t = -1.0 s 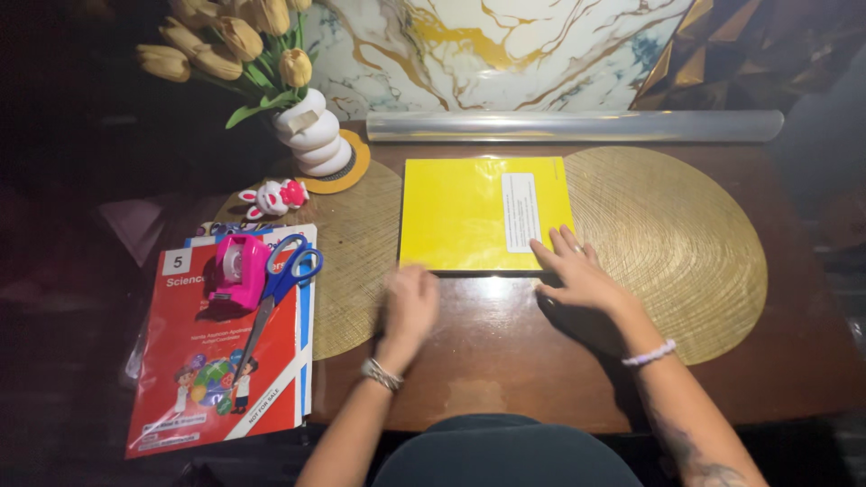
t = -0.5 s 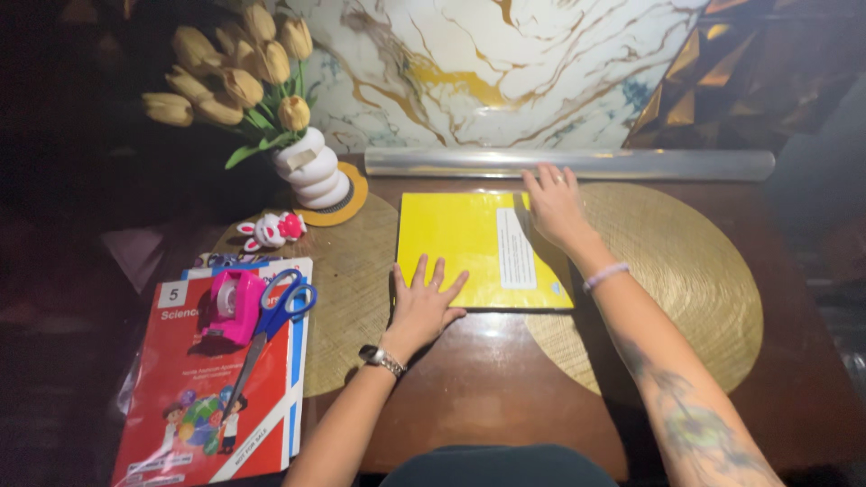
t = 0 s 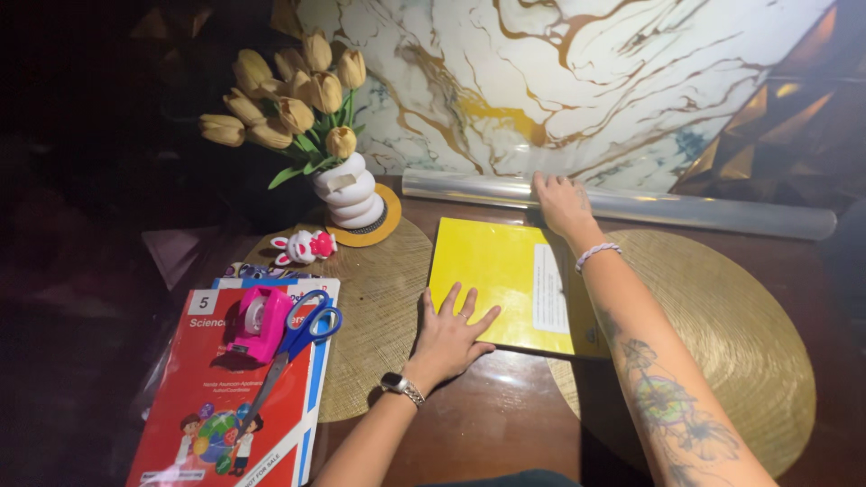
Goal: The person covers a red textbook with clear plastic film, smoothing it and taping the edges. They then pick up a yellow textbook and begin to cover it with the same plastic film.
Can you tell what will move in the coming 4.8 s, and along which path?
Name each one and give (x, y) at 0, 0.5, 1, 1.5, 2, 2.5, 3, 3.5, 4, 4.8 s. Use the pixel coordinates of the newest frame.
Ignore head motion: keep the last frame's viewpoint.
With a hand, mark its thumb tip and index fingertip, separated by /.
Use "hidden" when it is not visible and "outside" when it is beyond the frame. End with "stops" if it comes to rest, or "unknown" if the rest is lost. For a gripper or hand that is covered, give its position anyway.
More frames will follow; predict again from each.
roll of clear plastic film: (609, 204) (601, 199) (611, 262) (610, 279) (616, 285) (621, 296) (621, 305) (623, 311) (616, 311) (613, 325)
left hand: (493, 349)/(499, 307) (492, 344)/(497, 302) (491, 343)/(497, 301) (500, 338)/(498, 297) (481, 289)/(484, 253) (482, 290)/(476, 263) (498, 306)/(494, 271) (483, 294)/(489, 274) (480, 312)/(485, 280) (478, 325)/(490, 290)
right hand: (549, 199)/(541, 176) (553, 218)/(548, 184) (557, 277)/(543, 245) (544, 290)/(531, 248) (571, 303)/(583, 273) (584, 309)/(602, 287) (586, 313)/(597, 282) (592, 308)/(596, 285) (583, 322)/(593, 290) (587, 334)/(597, 299)

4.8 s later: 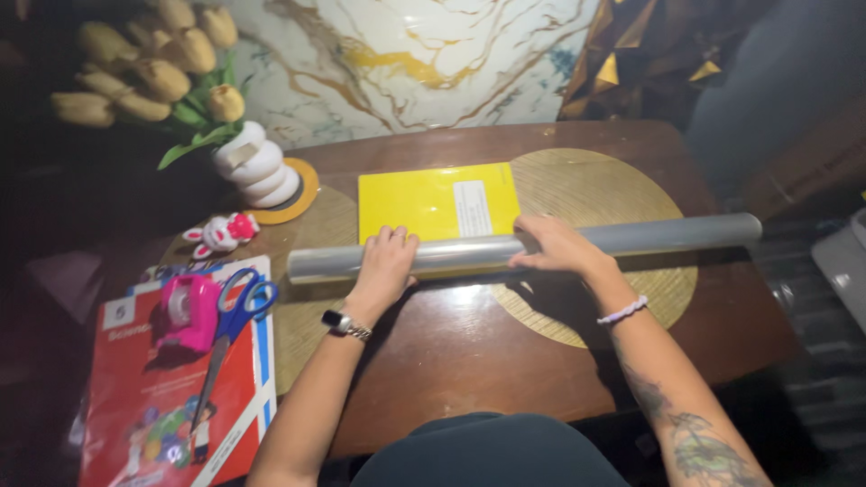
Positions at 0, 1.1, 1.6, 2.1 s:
left hand: (412, 282)/(414, 245) (451, 338)/(455, 312) (438, 289)/(441, 283) (418, 277)/(440, 245)
right hand: (511, 264)/(514, 231) (516, 278)/(516, 244) (511, 309)/(514, 243) (525, 274)/(514, 248)

